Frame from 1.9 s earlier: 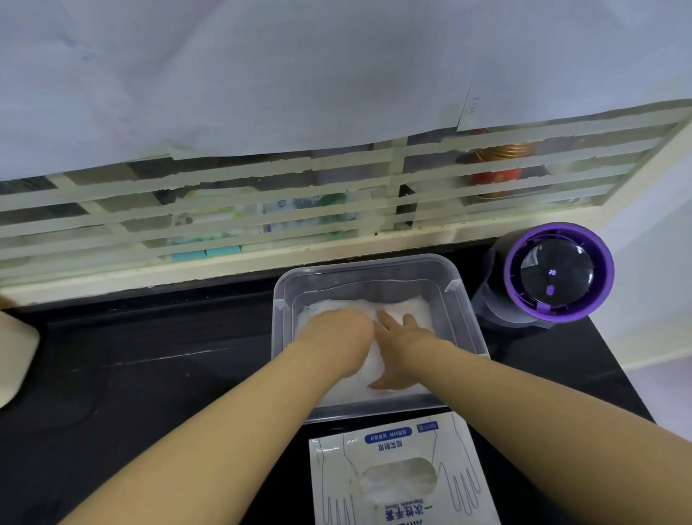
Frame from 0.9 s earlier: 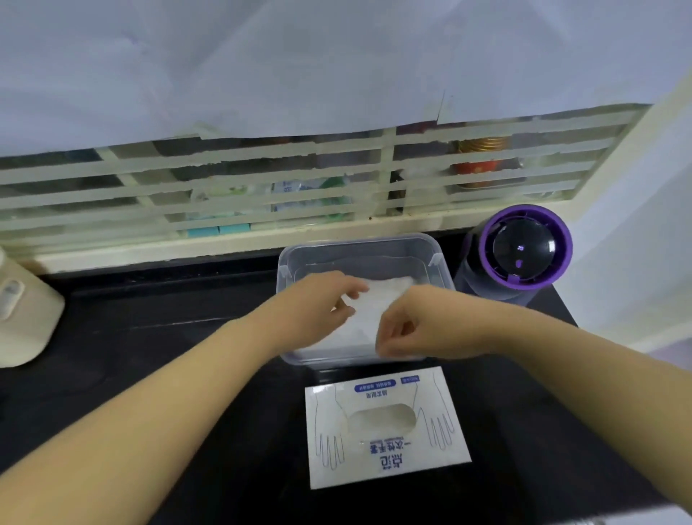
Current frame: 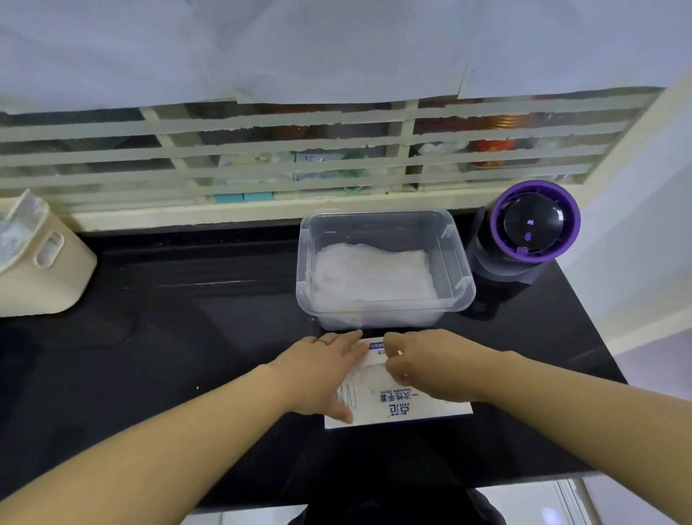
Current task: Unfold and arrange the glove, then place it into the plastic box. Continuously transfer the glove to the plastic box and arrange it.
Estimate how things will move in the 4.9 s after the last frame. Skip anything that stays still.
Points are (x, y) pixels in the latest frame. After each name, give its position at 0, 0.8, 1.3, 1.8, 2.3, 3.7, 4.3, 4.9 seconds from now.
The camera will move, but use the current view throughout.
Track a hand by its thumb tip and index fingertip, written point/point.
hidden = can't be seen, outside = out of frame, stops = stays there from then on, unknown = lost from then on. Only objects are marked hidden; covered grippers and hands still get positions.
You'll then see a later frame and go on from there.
translucent disposable glove: (376, 376) (418, 278) (387, 255) (378, 251) (391, 250) (373, 258) (378, 264) (374, 274)
left hand: (355, 413)/(372, 333) (398, 290)/(374, 266) (354, 231)/(359, 229) (358, 232)/(369, 232) (317, 212)/(324, 201) (277, 202)/(281, 179) (368, 268)/(355, 272) (357, 272)/(359, 249)
right hand: (408, 374)/(399, 374) (432, 246)/(407, 264) (464, 197)/(408, 247) (403, 236)/(400, 242) (437, 209)/(415, 212) (414, 237)/(422, 186) (408, 240)/(393, 207) (398, 305)/(386, 264)

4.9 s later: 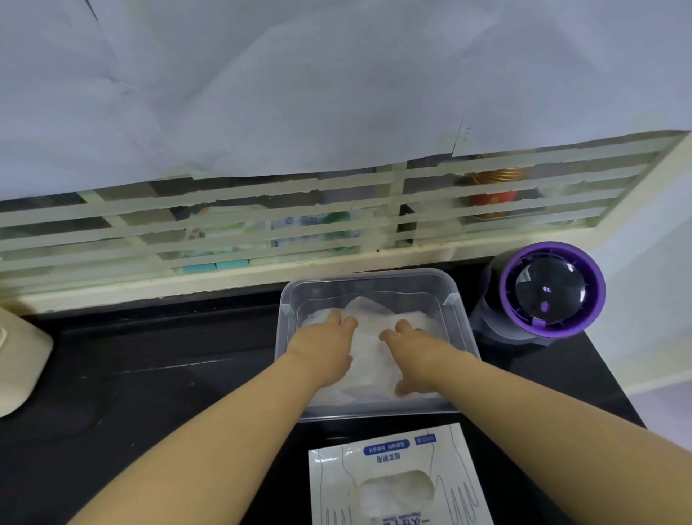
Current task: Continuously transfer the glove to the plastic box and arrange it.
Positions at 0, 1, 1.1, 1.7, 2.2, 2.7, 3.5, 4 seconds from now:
translucent disposable glove: (369, 349) (368, 351) (368, 352) (369, 359) (368, 375) (368, 375) (368, 375) hidden
translucent disposable glove: hidden hidden hidden hidden hidden hidden (391, 506) (423, 386)
left hand: (349, 350)/(351, 318) (378, 395)/(381, 330) (375, 394)/(377, 324) (352, 380)/(347, 337) (355, 520)/(370, 486) outside/(371, 440) outside/(370, 443) outside/(401, 431)
right hand: (399, 386)/(382, 333) (373, 380)/(377, 330) (371, 388)/(376, 325) (389, 383)/(381, 341) (418, 482)/(383, 477) (417, 484)/(405, 486) (383, 476)/(387, 476) (460, 337)/(432, 351)

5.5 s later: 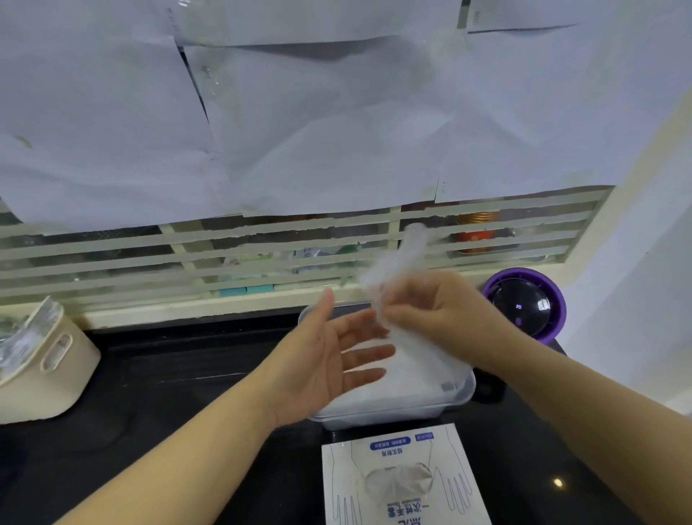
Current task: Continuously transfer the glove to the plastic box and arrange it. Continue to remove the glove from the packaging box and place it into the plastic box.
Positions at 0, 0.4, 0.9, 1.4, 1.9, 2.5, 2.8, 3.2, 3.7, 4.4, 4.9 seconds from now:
translucent disposable glove: (405, 308) (376, 346) (360, 296) (379, 356) (387, 311) (348, 329) (369, 360) (382, 362) (375, 362) (374, 367) (373, 371)
left hand: (338, 291)/(386, 316) (332, 318)/(365, 311) (317, 300)/(338, 285) (363, 330)/(378, 318) (366, 304)/(370, 290) (280, 257)/(275, 251) (375, 345)/(386, 324) (376, 386)/(382, 357) (376, 398)/(378, 356) (365, 371)/(374, 336) (375, 491)/(395, 463)
right hand: (378, 311)/(374, 320) (383, 343)/(378, 307) (420, 309)/(444, 268) (417, 327)/(396, 308) (394, 270)/(379, 263) (405, 318)/(397, 271) (408, 341)/(400, 294) (417, 351)/(397, 305) (379, 399)/(386, 349) (373, 368)/(376, 329) (414, 480)/(395, 480)

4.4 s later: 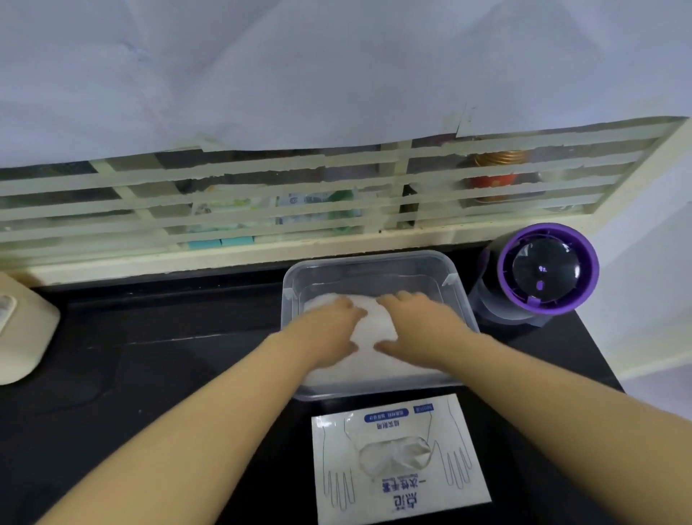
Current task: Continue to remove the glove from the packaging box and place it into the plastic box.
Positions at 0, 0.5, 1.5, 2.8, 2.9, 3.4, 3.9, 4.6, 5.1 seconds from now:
translucent disposable glove: hidden hidden (374, 463) (413, 361) (405, 369) (382, 293) (356, 276) (398, 348) (368, 326)
left hand: (360, 340)/(371, 299) (370, 475)/(392, 445) (372, 512)/(384, 409) (425, 407)/(396, 320) (437, 362)/(355, 254) (357, 250)/(350, 263) (332, 267)/(315, 241) (370, 286)/(387, 239) (316, 231)/(320, 251)
right hand: (370, 339)/(374, 292) (411, 455)/(390, 453) (383, 469)/(390, 468) (455, 314)/(417, 315) (446, 308)/(412, 312) (443, 270)/(391, 300) (373, 282)/(358, 284) (397, 285)/(360, 280) (415, 268)/(417, 249)

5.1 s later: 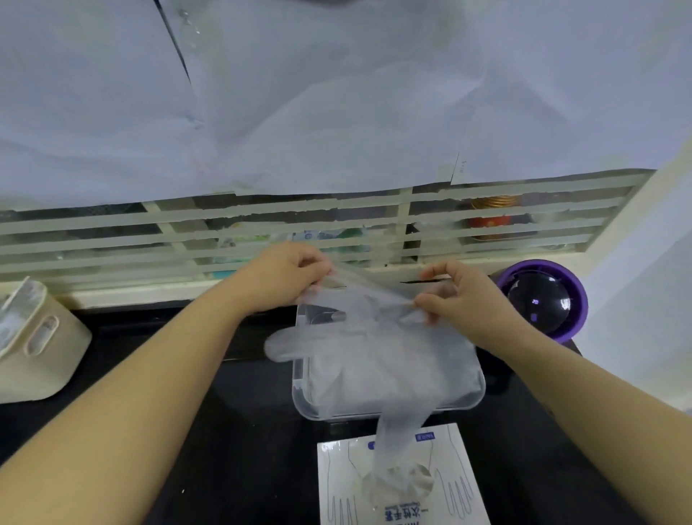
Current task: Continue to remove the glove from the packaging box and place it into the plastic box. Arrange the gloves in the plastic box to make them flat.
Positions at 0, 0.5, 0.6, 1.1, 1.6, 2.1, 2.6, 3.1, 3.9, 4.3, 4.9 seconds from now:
translucent disposable glove: (373, 346) (373, 352) (377, 354) (377, 359) (373, 360) (374, 359) (377, 364) (377, 364) hidden hidden hidden
translucent disposable glove: hidden hidden hidden hidden hidden hidden hidden (372, 489) (397, 423) (385, 394) (428, 353)
left hand: (329, 262)/(332, 279) (364, 341)/(378, 329) (356, 355)/(371, 344) (354, 367)/(369, 354) (355, 382)/(361, 348) (356, 382)/(361, 346) (356, 427)/(374, 417) outside/(388, 443) (379, 377)/(396, 368) (349, 329)/(374, 321) (324, 291)/(355, 308)
right hand: (415, 296)/(417, 280) (406, 308)/(401, 288) (410, 309)/(400, 292) (384, 381)/(379, 341) (363, 391)/(382, 344) (382, 396)/(385, 342) (399, 476)/(383, 455) (371, 468)/(363, 455) (417, 389)/(394, 400) (398, 392)/(400, 365) (444, 283)/(434, 293)

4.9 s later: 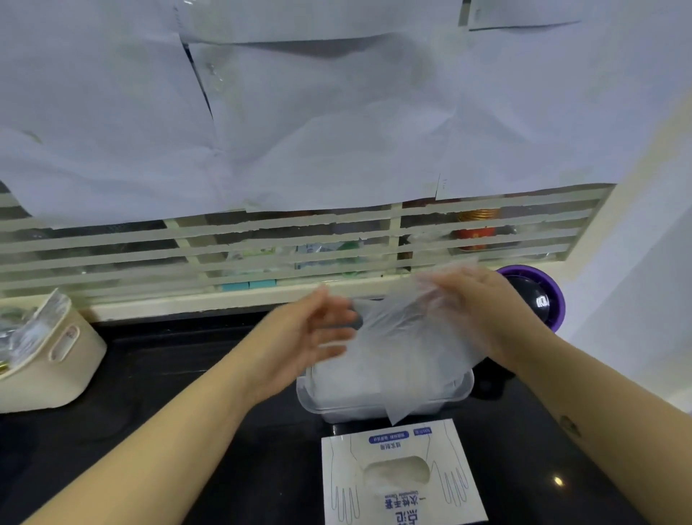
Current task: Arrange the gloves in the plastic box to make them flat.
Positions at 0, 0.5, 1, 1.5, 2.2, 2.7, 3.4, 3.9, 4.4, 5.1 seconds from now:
translucent disposable glove: (416, 341) (352, 349) (362, 325) (351, 317) (373, 348) (382, 360) (375, 368) stops
left hand: (325, 287)/(352, 304) (331, 306)/(370, 302) (322, 297)/(354, 285) (241, 267)/(246, 259) (379, 355)/(376, 326) (381, 388)/(374, 345) (373, 396)/(362, 346) (366, 391)/(357, 342) (353, 430)/(363, 432) outside/(380, 434)
right hand: (428, 279)/(420, 289) (352, 408)/(351, 378) (398, 306)/(398, 246) (362, 279)/(333, 254) (393, 340)/(387, 303) (417, 351)/(399, 328) (381, 396)/(387, 342) (384, 396)/(387, 340) (410, 468)/(384, 468) (423, 479)/(417, 482)

